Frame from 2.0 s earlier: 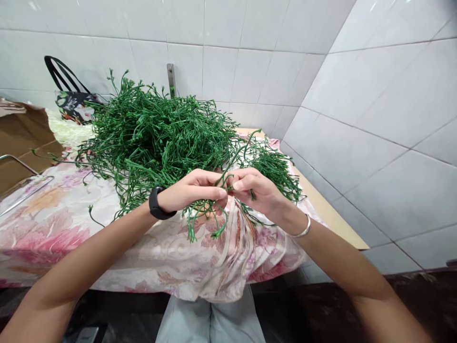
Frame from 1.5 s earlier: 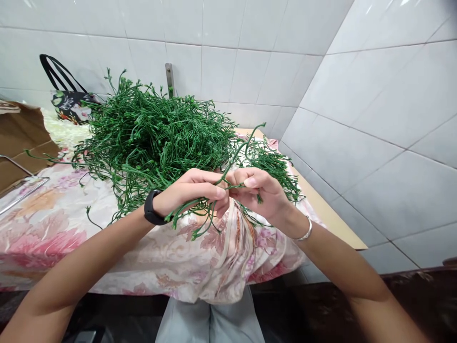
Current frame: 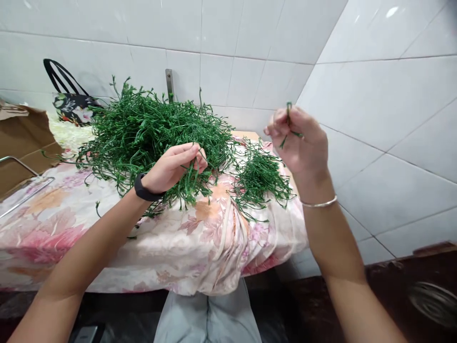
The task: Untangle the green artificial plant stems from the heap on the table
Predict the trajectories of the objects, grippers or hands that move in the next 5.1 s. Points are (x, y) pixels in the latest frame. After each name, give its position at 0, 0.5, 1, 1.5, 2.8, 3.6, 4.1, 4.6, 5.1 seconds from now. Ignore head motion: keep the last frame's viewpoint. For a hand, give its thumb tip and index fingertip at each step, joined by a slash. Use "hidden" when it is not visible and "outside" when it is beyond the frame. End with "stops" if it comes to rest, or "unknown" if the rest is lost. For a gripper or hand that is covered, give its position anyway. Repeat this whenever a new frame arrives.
small tangle of green plastic stems: (191, 179) (202, 184) (206, 179) (199, 186) (199, 175) (212, 174) (209, 178) (219, 177) (220, 175)
green plastic stem: hidden hidden (221, 183) (269, 124) hidden hidden hidden hidden hidden
left hand: (201, 145)/(196, 163) (217, 172)/(213, 176) (217, 170)/(213, 172) (210, 161)/(209, 169) (208, 157)/(205, 157) (212, 164)/(209, 162) (211, 162)/(215, 168) (201, 151)/(201, 164) (194, 145)/(210, 152)
right hand: (289, 106)/(278, 125) (258, 148)/(256, 147) (220, 177)/(220, 180) (267, 135)/(262, 140) (244, 158)/(216, 159) (226, 168)/(224, 179) (213, 186)/(212, 180) (221, 175)/(224, 175) (224, 170)/(220, 169)

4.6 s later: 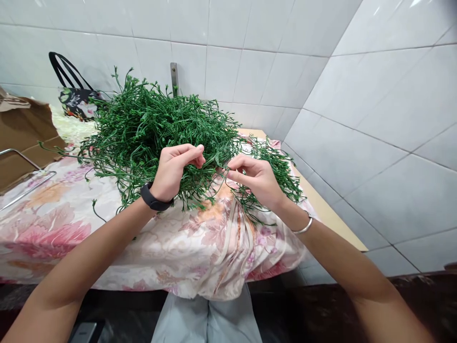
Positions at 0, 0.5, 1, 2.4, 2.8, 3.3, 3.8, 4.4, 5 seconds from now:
small tangle of green plastic stems: (224, 176) (225, 174) (229, 171) (226, 173) (226, 174) (224, 176) (226, 176) (218, 184) (222, 184)
left hand: (205, 146)/(205, 162) (198, 139)/(215, 148) (204, 148)/(224, 151) (208, 159)/(214, 163) (211, 163)/(218, 164) (224, 175)/(218, 169) (226, 176)/(222, 172) (225, 174)/(218, 179) (227, 188)/(218, 184)
right hand: (227, 174)/(230, 174) (230, 169)/(226, 167) (232, 169)/(230, 165) (230, 170)/(229, 166) (231, 170)/(229, 166) (229, 172)/(229, 167) (232, 168)/(228, 167) (222, 180)/(219, 170) (240, 164)/(233, 174)

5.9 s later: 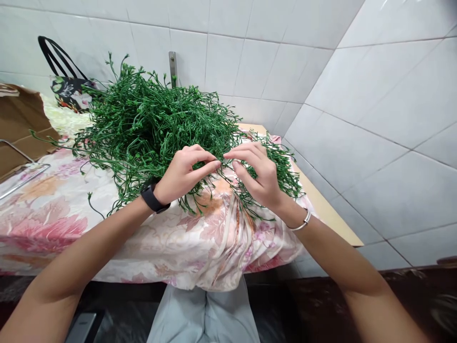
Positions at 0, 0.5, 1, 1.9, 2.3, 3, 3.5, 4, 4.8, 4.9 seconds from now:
small tangle of green plastic stems: (222, 170) (222, 173) (221, 173) (227, 172) (225, 171) (225, 170) (207, 157) (189, 140) (202, 143) (205, 142)
left hand: (220, 164)/(218, 167) (223, 171)/(217, 175) (221, 173)/(217, 174) (225, 166)/(223, 170) (225, 166)/(233, 164) (225, 174)/(218, 179) (211, 150)/(210, 157) (188, 130)/(191, 137) (201, 137)/(206, 141) (203, 138)/(210, 142)
right hand: (234, 163)/(225, 158) (225, 172)/(226, 173) (222, 178)/(225, 178) (230, 175)/(230, 175) (230, 169)/(227, 170) (226, 172)/(229, 177) (261, 137)/(261, 134) (194, 214)/(204, 208) (260, 150)/(261, 137) (249, 137)/(249, 131)

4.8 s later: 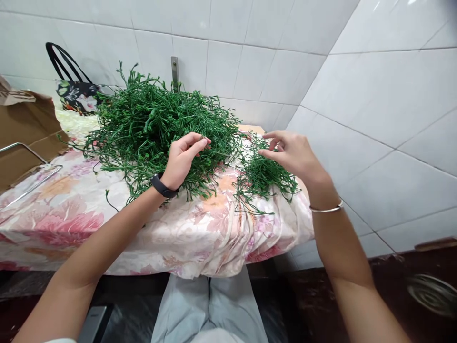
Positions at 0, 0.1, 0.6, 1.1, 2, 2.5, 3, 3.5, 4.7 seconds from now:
small tangle of green plastic stems: (208, 145) (211, 144) (222, 150) (225, 155) (219, 153) (219, 149) (224, 157) (221, 162) (219, 165)
left hand: (207, 139)/(211, 142) (209, 140)/(215, 143) (219, 151)/(221, 151) (223, 156)/(223, 152) (217, 152)/(215, 153) (209, 142)/(217, 148) (224, 162)/(223, 157) (220, 161)/(218, 165) (218, 162)/(207, 171)
right hand: (259, 150)/(260, 138) (250, 139)/(249, 133) (227, 147)/(228, 147) (237, 143)/(236, 139) (230, 153)/(235, 159) (230, 152)/(231, 151) (227, 154)/(227, 152) (222, 161)/(223, 160) (221, 161)/(224, 166)

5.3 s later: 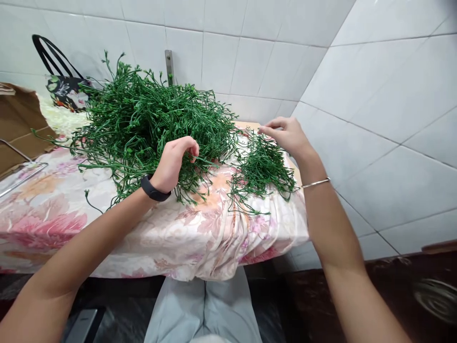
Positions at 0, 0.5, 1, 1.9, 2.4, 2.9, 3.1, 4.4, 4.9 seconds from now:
bunch of long green plastic stems: (200, 160) (199, 145) (220, 109) (208, 228) (201, 235) (239, 178) (251, 138) (225, 135) (226, 147)
long green plastic stem: hidden hidden hidden hidden hidden hidden hidden (243, 52) (263, 163)
left hand: (194, 140)/(195, 155) (202, 149)/(204, 134) (216, 118)/(219, 98) (194, 252)/(203, 219) (186, 249)/(199, 246) (181, 194)/(188, 152) (201, 148)/(235, 103) (206, 142)/(215, 135) (209, 149)/(219, 140)
right hand: (258, 130)/(260, 134) (234, 142)/(227, 133) (202, 150)/(200, 131) (235, 200)/(234, 196) (234, 202)/(232, 206) (250, 168)/(248, 166) (267, 128)/(260, 124) (244, 132)/(235, 129) (238, 142)/(232, 136)

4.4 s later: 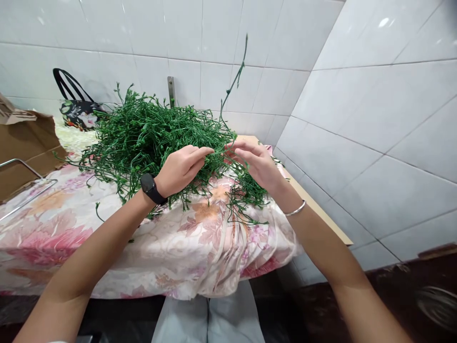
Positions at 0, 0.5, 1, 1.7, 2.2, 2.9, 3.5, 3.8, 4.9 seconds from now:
bunch of long green plastic stems: (221, 152) (222, 163) (221, 168) (208, 178) (198, 169) (204, 178) (204, 177) (207, 174) (205, 179)
long green plastic stem: (232, 88) (256, 176) (239, 172) (248, 187) hidden hidden hidden hidden hidden
left hand: (204, 159)/(213, 152) (208, 164)/(216, 156) (219, 171)/(220, 163) (217, 166)/(208, 175) (204, 167)/(198, 171) (206, 178)/(209, 182) (205, 174)/(218, 173) (209, 167)/(210, 177) (206, 165)/(196, 180)
right hand: (237, 150)/(229, 147) (233, 158)/(227, 153) (228, 163)/(222, 161) (237, 154)/(229, 160) (257, 149)/(257, 149) (216, 179)/(209, 166) (215, 177)/(217, 178) (225, 172)/(235, 176) (210, 183)/(217, 172)

